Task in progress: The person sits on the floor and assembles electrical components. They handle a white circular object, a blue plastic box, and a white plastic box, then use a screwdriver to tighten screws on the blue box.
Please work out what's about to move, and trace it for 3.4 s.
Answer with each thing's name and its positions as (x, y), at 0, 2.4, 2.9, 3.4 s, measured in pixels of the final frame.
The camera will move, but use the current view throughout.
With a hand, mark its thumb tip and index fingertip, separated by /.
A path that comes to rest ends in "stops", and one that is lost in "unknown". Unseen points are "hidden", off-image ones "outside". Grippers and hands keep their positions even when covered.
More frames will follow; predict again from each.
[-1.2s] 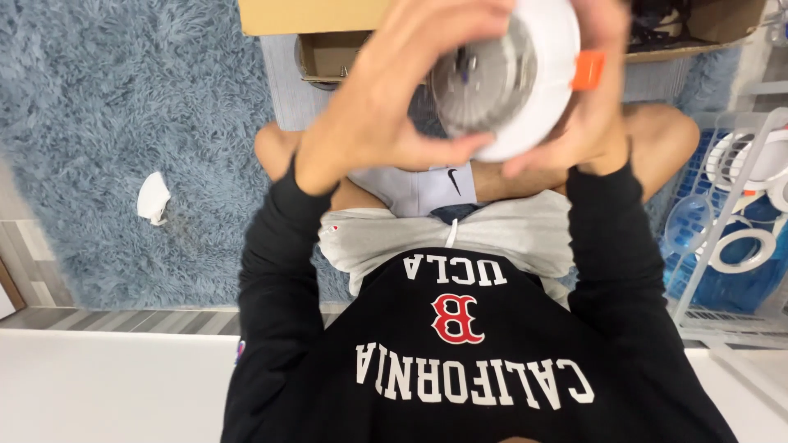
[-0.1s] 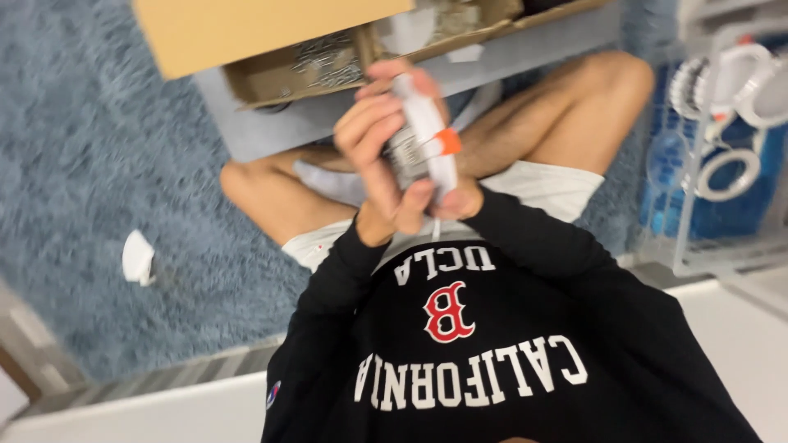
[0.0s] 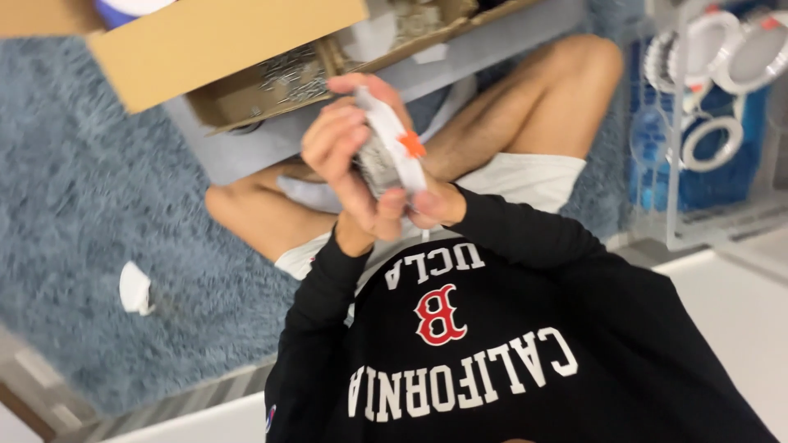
white downlight with orange clips: (388, 150) (779, 73) stops
white downlight trim ring: hidden hidden (274, 52) (321, 24)
right hand: (403, 196)/(352, 84) (504, 6)/outside outside outside

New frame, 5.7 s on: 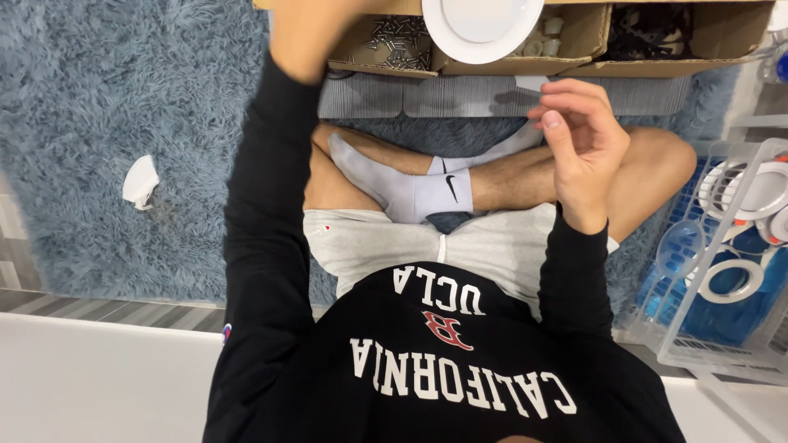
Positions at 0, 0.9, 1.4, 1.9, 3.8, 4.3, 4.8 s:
white downlight trim ring: (483, 12) (483, 12) (483, 12) (483, 12) (492, 44) (513, 174) (518, 162)
grey finned downlight body: hidden hidden outside (475, 20) (479, 23) (480, 155) (487, 158)
right hand: (549, 110)/(545, 102) (556, 101)/(550, 93) outside (512, 14)/outside (549, 12)/outside (480, 229)/(540, 95) (474, 227)/(526, 106)

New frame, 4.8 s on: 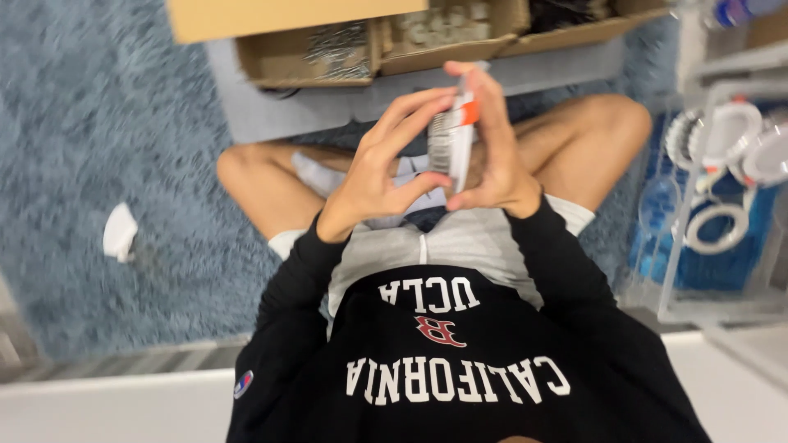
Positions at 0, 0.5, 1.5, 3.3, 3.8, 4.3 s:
white downlight trim ring: (463, 133) (531, 116) (743, 110) hidden hidden hidden
grey finned downlight body: (443, 138) (478, 139) hidden hidden hidden hidden
left hand: (455, 180)/(449, 101) (488, 171)/(488, 113) (440, 163)/(436, 129) outside unknown
right hand: (448, 208)/(468, 80) (479, 189)/(487, 85) (702, 104)/(781, 99) outside outside unknown

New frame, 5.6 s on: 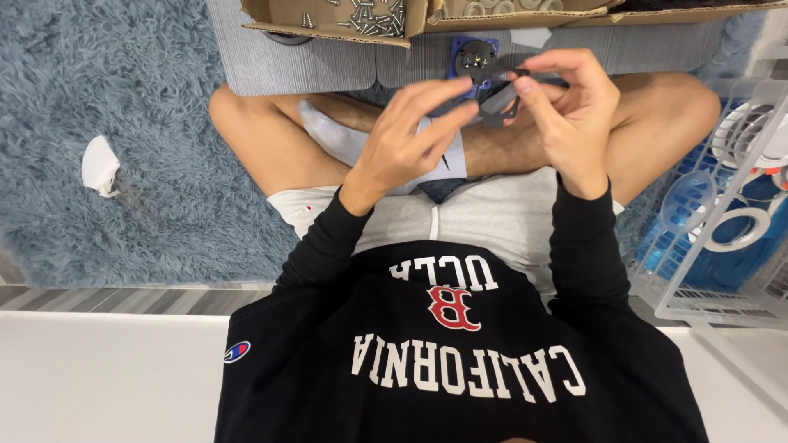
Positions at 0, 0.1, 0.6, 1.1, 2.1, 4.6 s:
blue socket with flip lid: (474, 63) (474, 63) (478, 76) (476, 85) (477, 86) (425, 125)
black rubber gasket: (507, 94) (497, 98) (481, 79) (477, 81) (477, 89) (430, 124)
left hand: (460, 117)/(472, 101) (456, 118)/(471, 116) (451, 103)/(462, 99) (447, 94)/(459, 90) (453, 104)/(458, 101) (447, 163)/(406, 92)
right hand: (517, 79)/(532, 65) (509, 81)/(527, 69) (494, 100)/(502, 96) (494, 89)/(495, 91) (506, 92)/(492, 102) outside

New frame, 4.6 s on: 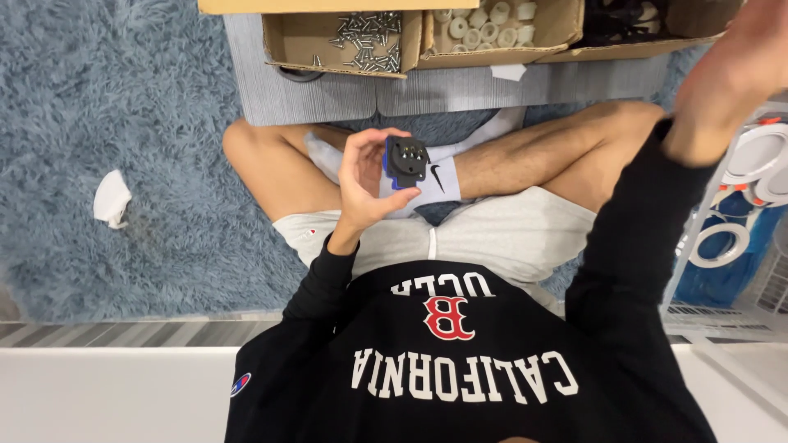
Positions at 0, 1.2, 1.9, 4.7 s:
blue socket with flip lid: (403, 162) (443, 176) (442, 184) (372, 159)
white plastic socket box: hidden (473, 172) (464, 175) (399, 146)
left hand: (423, 195)/(384, 135) (453, 210)/(441, 145) (440, 205)/(446, 151) (368, 149)/(393, 125)
right hand: (783, 40)/outside (450, 211)/(485, 144) (439, 218)/(471, 163) (556, 43)/(555, 54)

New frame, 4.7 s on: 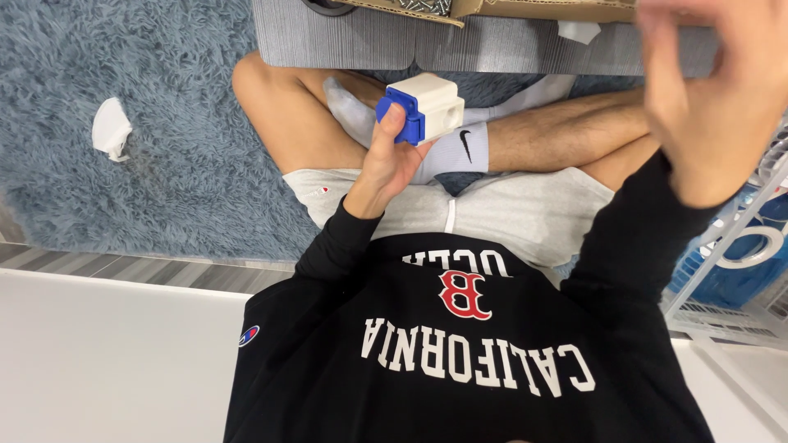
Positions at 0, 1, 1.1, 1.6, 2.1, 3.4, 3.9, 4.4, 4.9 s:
blue socket with flip lid: (399, 117) (429, 137) (436, 140) (487, 153) (466, 66) (498, 57) stops
white plastic socket box: (431, 105) (443, 104) (448, 105) (486, 121) (473, 55) (489, 58) stops
orange-handled screwdriver: hidden hidden hidden hidden hidden hidden (527, 97) (509, 154) (605, 149)
left hand: (398, 107)/(427, 79) (451, 145)/(431, 78) (463, 149)/(436, 80) (516, 167)/(485, 84) (483, 105)/(445, 21) (446, 140)/(437, 112) (449, 116)/(446, 102) (445, 148)/(444, 151) (419, 116)/(422, 96)
right hand: outside/(657, 13) (479, 124)/(484, 118) (486, 123)/(488, 120) (521, 110)/(500, 126) (460, 53)/(467, 59) (477, 76)/(473, 81) (475, 108)/(468, 104) (513, 169)/(511, 148) (631, 161)/(697, 135)

